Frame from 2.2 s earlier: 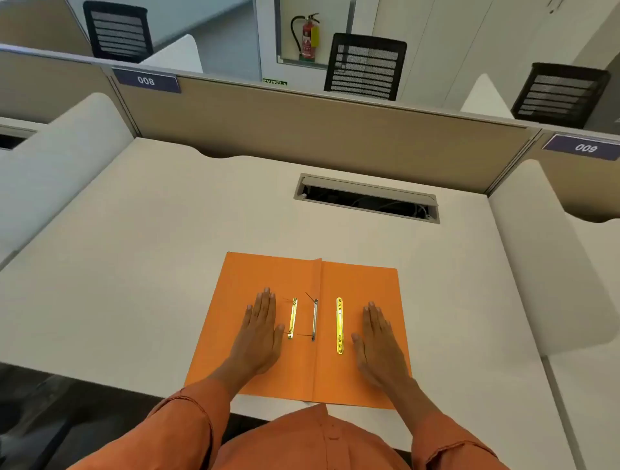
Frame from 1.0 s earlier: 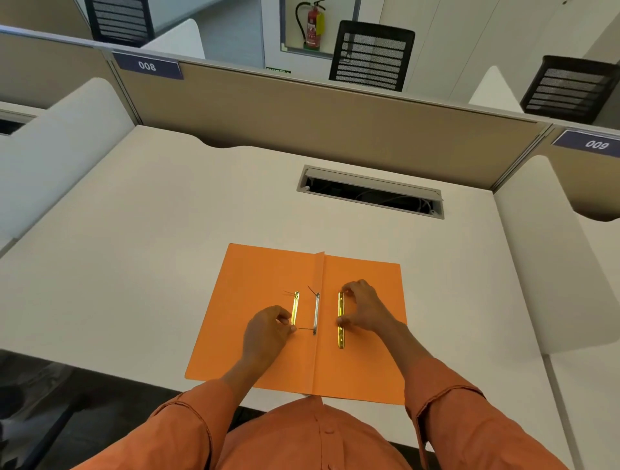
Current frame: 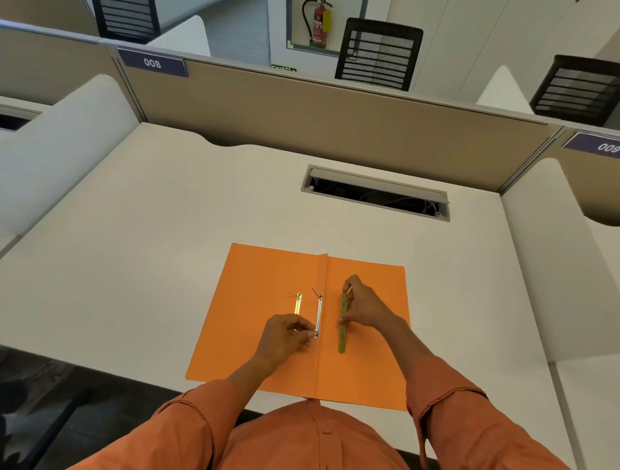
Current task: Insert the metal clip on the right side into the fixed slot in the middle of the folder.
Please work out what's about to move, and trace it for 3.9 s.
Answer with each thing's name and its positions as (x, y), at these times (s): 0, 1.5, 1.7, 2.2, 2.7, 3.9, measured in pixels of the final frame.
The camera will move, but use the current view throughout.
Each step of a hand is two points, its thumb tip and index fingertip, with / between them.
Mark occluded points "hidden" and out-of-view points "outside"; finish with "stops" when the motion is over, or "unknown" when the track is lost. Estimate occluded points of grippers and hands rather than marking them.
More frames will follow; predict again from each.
gold metal clip bar: (343, 323) (320, 313) stops
left hand: (309, 334)/(310, 330) (314, 336)/(316, 331) (312, 336)/(314, 330) (309, 301)/(315, 284) (311, 300)/(317, 295) (308, 335)/(315, 311)
right hand: (338, 326)/(346, 294) (322, 307)/(325, 284) (321, 309)/(324, 285) (319, 305)/(324, 283) (320, 305)/(322, 284) (317, 310)/(322, 289)

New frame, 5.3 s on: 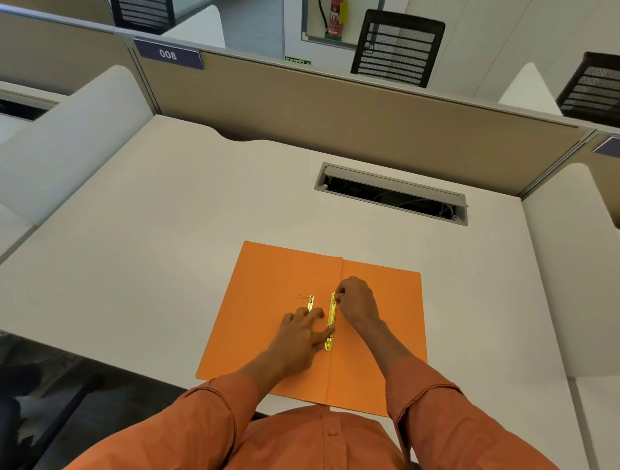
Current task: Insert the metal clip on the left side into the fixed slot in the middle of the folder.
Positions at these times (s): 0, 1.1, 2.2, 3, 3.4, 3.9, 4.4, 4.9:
left hand: (323, 341)/(332, 327) (320, 343)/(330, 326) (320, 346)/(330, 325) (319, 346)/(329, 325) (320, 345)/(328, 325) (319, 345)/(328, 326) (318, 347)/(330, 325) (313, 348)/(320, 321)
right hand: (341, 293)/(340, 295) (335, 296)/(335, 293) (335, 339)/(332, 323) (332, 349)/(327, 352) (329, 350)/(325, 364) (321, 351)/(315, 357) (328, 359)/(326, 361) (327, 368)/(327, 362)

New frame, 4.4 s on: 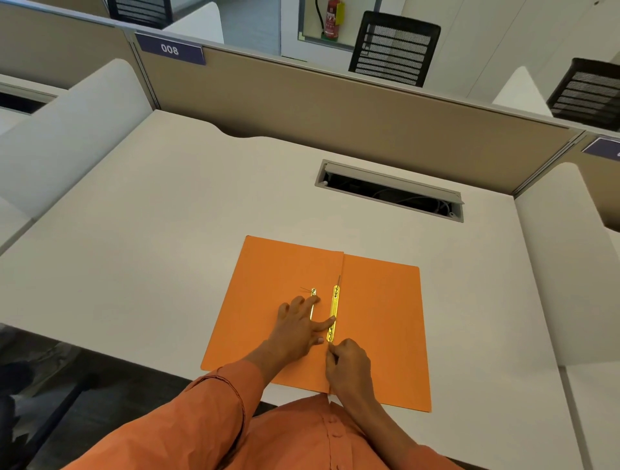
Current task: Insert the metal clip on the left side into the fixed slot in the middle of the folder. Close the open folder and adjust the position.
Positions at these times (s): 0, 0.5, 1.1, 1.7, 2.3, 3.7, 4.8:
orange folder: (325, 320) (325, 320) (325, 320) (327, 318) (336, 320) (374, 324) (372, 328)
left hand: (321, 338)/(332, 317) (317, 339)/(322, 313) (239, 311)/(210, 305) (225, 289)/(231, 304) (251, 276)/(262, 280) (378, 313)/(367, 301) (337, 339)/(323, 335)
right hand: (332, 349)/(329, 351) (331, 358)/(331, 353) (329, 360)/(335, 347) (330, 361)/(335, 349) (373, 347)/(372, 338) (430, 356)/(421, 358) (424, 376)/(428, 363)

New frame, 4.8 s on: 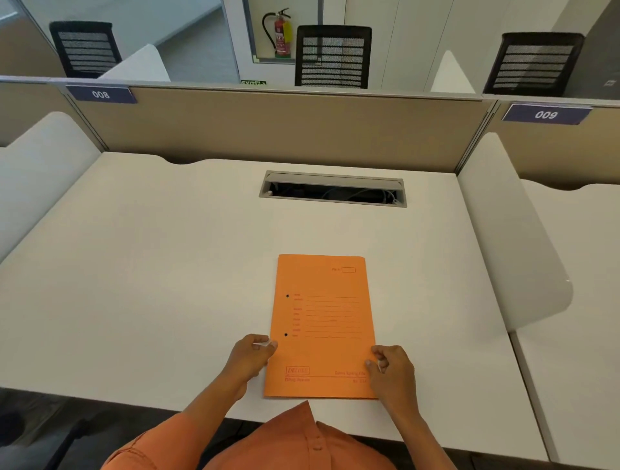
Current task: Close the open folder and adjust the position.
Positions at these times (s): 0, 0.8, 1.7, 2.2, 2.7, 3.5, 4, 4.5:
orange folder: (323, 325) (323, 323) (300, 276) (248, 226) (207, 196) (216, 198) stops
left hand: (276, 341)/(267, 339) (280, 340)/(277, 331) (243, 292)/(248, 278) (187, 248)/(187, 227) (144, 212)/(143, 202) (158, 221)/(166, 208) (166, 214)/(170, 201) (165, 212)/(171, 203)
right hand: (369, 364)/(373, 350) (368, 359)/(378, 344) (350, 307)/(350, 291) (289, 259)/(283, 232) (237, 227)/(242, 204) (235, 218)/(241, 207) (237, 220)/(247, 212) (228, 213)/(238, 207)

